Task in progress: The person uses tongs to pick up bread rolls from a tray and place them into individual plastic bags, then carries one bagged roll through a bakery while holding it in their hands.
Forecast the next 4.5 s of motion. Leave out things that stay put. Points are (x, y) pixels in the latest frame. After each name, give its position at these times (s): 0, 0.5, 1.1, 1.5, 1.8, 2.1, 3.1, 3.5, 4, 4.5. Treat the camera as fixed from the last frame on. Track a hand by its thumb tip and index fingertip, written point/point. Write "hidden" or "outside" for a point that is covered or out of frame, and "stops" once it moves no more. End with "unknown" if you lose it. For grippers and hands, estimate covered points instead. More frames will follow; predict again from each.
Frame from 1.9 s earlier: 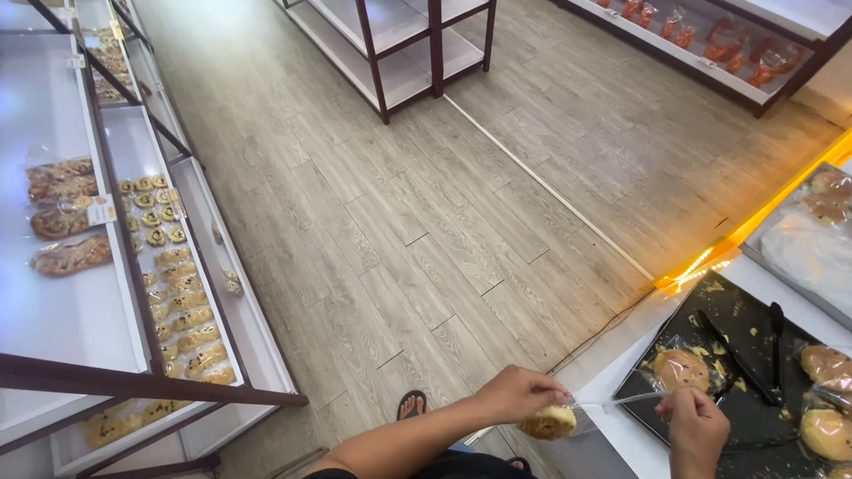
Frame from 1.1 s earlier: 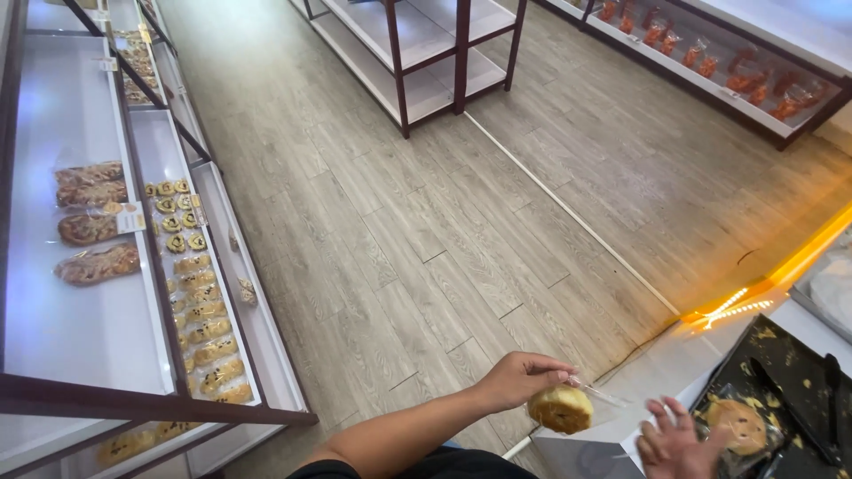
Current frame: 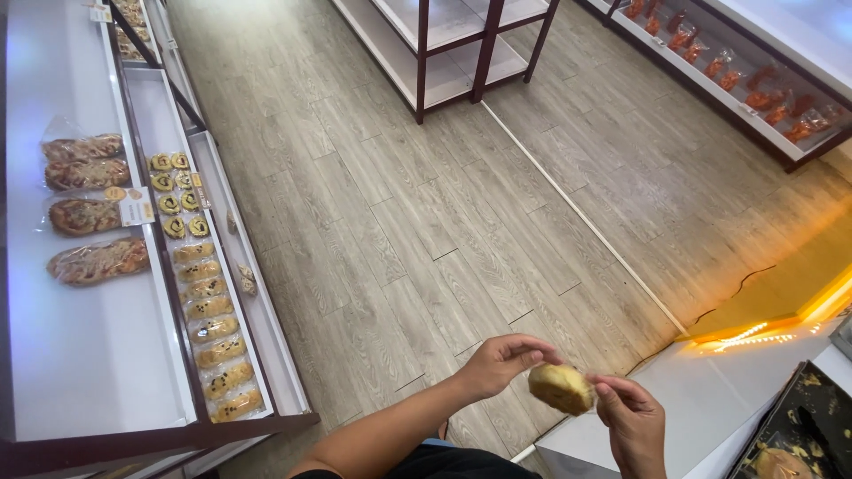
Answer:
bread roll in clear plastic bag: (560, 389) (674, 430) (699, 452) (623, 414) (564, 390) (626, 419) outside outside outside (574, 418)
left hand: (543, 355)/(557, 351) (672, 408)/(682, 412) (708, 418)/(705, 416) (622, 394)/(624, 387) (567, 370)/(570, 369) (575, 395)/(579, 388) outside outside (770, 457)/(763, 448) (579, 393)/(579, 389)
right hand: (600, 386)/(598, 380) (717, 426)/(704, 416) (764, 441)/(777, 436) (622, 416)/(633, 388) (582, 403)/(582, 408) (554, 405)/(563, 379) outside outside outside (628, 420)/(624, 419)

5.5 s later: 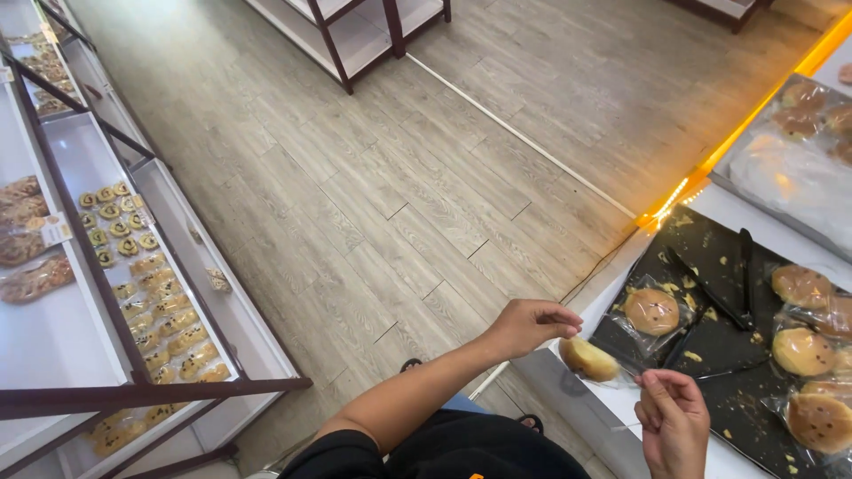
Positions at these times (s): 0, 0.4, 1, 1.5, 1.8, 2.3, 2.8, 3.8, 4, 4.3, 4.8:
bread roll in clear plastic bag: (590, 359) (629, 357) (609, 305) (638, 335) (686, 361) (760, 413) (730, 420) (716, 419) (722, 420) (724, 415) (755, 288)
left hand: (575, 333)/(580, 323) (615, 324)/(618, 309) (608, 270)/(612, 279) (668, 293)/(675, 308) (710, 326)/(716, 339) (776, 391)/(766, 382) (737, 396)/(728, 392) (704, 402)/(702, 381) (713, 416)/(719, 401) (703, 392)/(704, 387) (554, 257)/(559, 264)
right hand: (651, 376)/(651, 374) (691, 378)/(690, 376) (672, 305)/(675, 305) (697, 350)/(709, 351) (748, 381)/(748, 374) (837, 444)/(837, 439) (805, 441)/(810, 439) (768, 447)/(768, 437) (762, 445)/(761, 437) (778, 419)/(778, 417) (798, 288)/(808, 299)

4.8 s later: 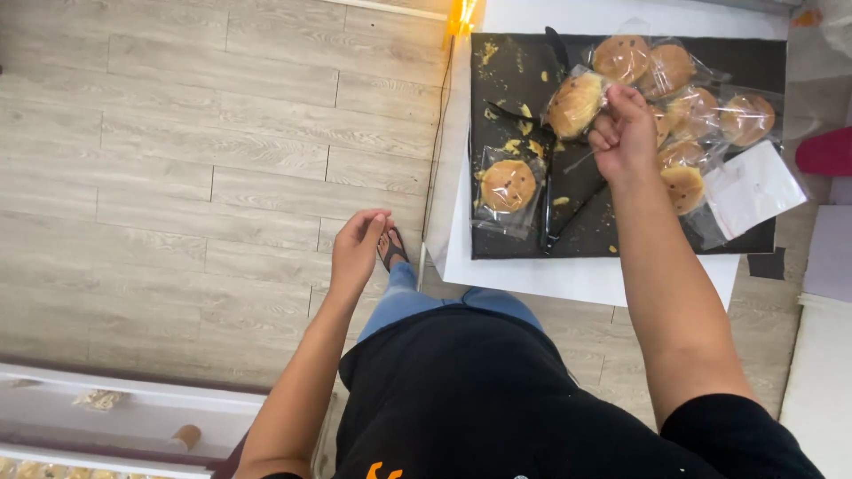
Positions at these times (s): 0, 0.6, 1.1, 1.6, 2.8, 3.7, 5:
bread roll in clear plastic bag: (575, 105) (555, 88) (555, 88) (555, 88) hidden hidden hidden
bread roll in clear plastic bag: (509, 185) (509, 185) (509, 185) (510, 185) outside (104, 391) (132, 460)
left hand: (380, 216)/(391, 214) (415, 212)/(425, 211) (464, 231)/(473, 227) (449, 296)/(456, 285) outside/(197, 478) (64, 404)/(80, 366) (71, 469)/(87, 447)
right hand: (610, 88)/(622, 95) (510, 228)/(522, 247) (518, 218)/(531, 223) (510, 200)/(493, 181) outside/(186, 449) (116, 366)/(120, 350) (173, 402)/(171, 398)

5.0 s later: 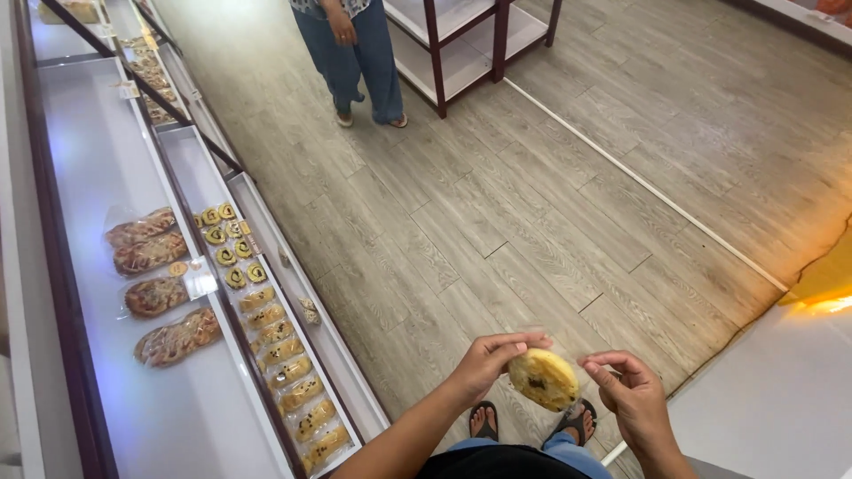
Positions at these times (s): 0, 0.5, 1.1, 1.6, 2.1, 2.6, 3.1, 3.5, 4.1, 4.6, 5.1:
bread roll in clear plastic bag: (543, 378) (550, 383) (553, 385) (560, 386) (610, 375) (691, 352) (728, 365) (740, 360) (586, 299) (616, 311) outside
left hand: (525, 345)/(544, 342) (545, 360)/(554, 359) (545, 359)/(553, 353) (549, 353)/(555, 347) (585, 328)/(598, 321) (682, 348)/(686, 331) (733, 343)/(741, 328) (741, 338)/(738, 328) (588, 294)/(596, 287) (629, 352)/(646, 322) (737, 473)/(741, 460)
right hand: (589, 366)/(589, 363) (599, 465)/(583, 397) (787, 406)/(783, 371) (602, 419)/(605, 375) (655, 370)/(658, 370) (688, 351)/(702, 329) (747, 330)/(745, 323) (782, 339)/(791, 340) (564, 331)/(601, 295) (627, 343)/(634, 329) outside

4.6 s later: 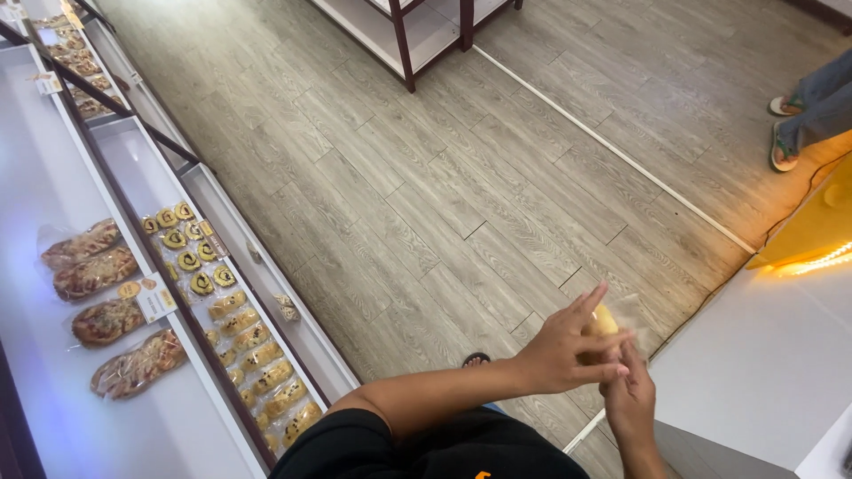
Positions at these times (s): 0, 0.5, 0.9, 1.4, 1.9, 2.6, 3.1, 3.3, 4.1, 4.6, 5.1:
bread roll in clear plastic bag: (603, 323) outside outside outside outside outside outside outside outside outside outside
left hand: (619, 372)/(635, 338) outside/(730, 470) outside outside outside outside outside outside outside outside outside
right hand: (614, 354)/(620, 333) outside outside outside outside outside outside outside outside outside outside

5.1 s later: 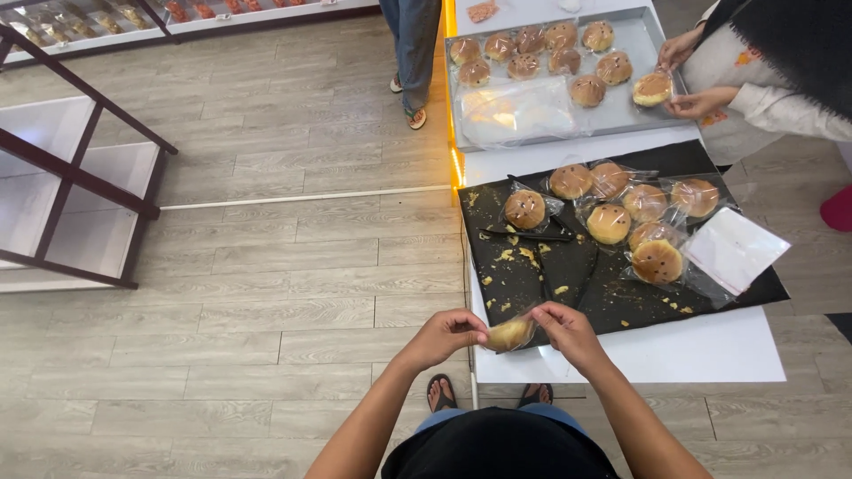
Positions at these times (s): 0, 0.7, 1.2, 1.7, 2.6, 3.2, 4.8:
bread roll in clear plastic bag: (509, 334) (553, 348) (524, 326) (513, 306) (508, 337) (507, 330) hidden
left hand: (491, 340)/(491, 331) (545, 334)/(537, 339) (505, 318)/(483, 320) (500, 305)/(488, 287) (481, 339)/(478, 324) (489, 344)/(501, 319) (382, 385)/(396, 377)
right hand: (535, 308)/(525, 320) (572, 306)/(565, 322) (547, 297)/(540, 304) (545, 312)/(540, 311) (532, 346)/(543, 347) (514, 342)/(515, 326) unknown

